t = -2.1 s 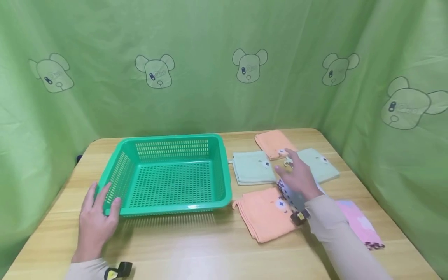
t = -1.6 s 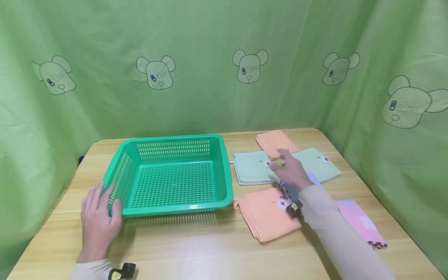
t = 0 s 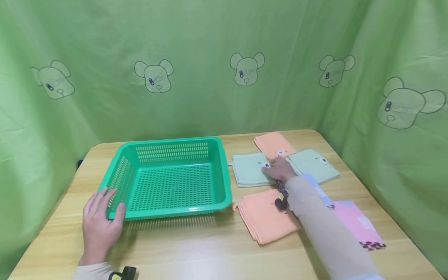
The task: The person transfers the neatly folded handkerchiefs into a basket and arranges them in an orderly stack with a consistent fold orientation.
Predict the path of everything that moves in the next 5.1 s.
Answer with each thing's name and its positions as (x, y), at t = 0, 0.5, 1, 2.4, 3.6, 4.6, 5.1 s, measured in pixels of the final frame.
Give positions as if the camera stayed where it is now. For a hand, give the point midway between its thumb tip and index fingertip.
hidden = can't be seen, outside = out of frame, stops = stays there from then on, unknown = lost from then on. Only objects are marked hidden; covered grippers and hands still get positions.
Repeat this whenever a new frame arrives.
right hand: (277, 164) (278, 167) (278, 165) (276, 162) (274, 155) (273, 150) (271, 149)

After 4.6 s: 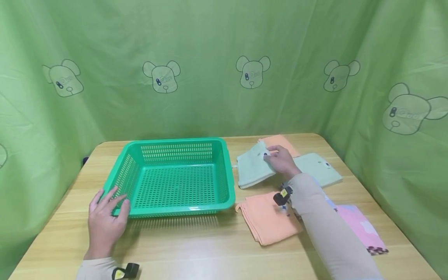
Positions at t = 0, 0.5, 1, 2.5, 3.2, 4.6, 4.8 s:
folded light green handkerchief: (255, 165) (254, 165) (255, 163) (251, 160) (249, 158) (249, 152) (249, 150)
right hand: (276, 152) (275, 151) (274, 149) (270, 145) (269, 144) (269, 137) (269, 136)

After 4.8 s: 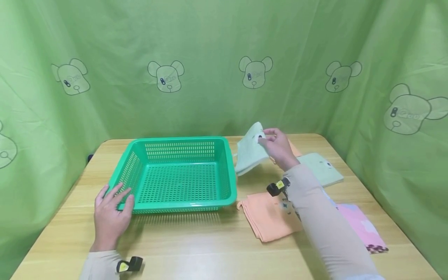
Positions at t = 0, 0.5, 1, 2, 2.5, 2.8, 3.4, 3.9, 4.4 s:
folded light green handkerchief: (251, 149) (250, 146) (250, 144) (250, 139) (250, 137) (249, 137) (244, 137) (241, 139) (236, 141)
right hand: (271, 135) (270, 132) (270, 129) (271, 124) (271, 122) (270, 122) (266, 123) (262, 124) (257, 126)

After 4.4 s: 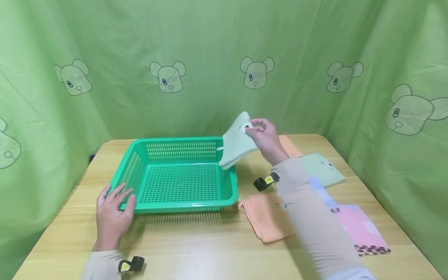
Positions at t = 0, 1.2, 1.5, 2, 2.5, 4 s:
folded light green handkerchief: (237, 142) (229, 145) (227, 146) (222, 148) (217, 150) (203, 155)
right hand: (258, 126) (250, 130) (247, 130) (243, 132) (238, 134) (223, 138)

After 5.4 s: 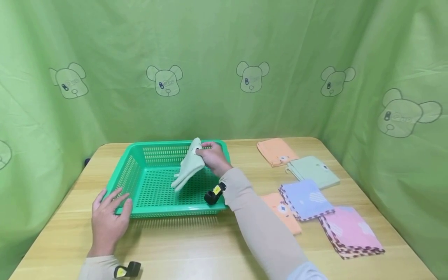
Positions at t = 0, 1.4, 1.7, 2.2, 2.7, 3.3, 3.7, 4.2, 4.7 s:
folded light green handkerchief: (190, 166) (190, 175) (188, 178) (185, 182) stops
right hand: (209, 148) (212, 161) (211, 166) (210, 173) (209, 175) (207, 173) stops

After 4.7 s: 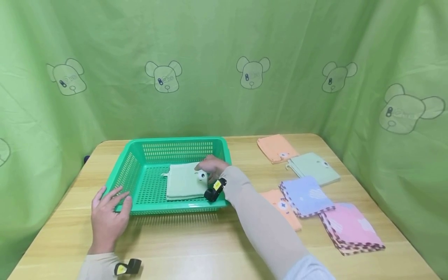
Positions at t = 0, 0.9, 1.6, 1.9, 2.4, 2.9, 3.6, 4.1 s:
right hand: (209, 168) (211, 156) (216, 147) (222, 143) (237, 137) (255, 136) (276, 139) (286, 142)

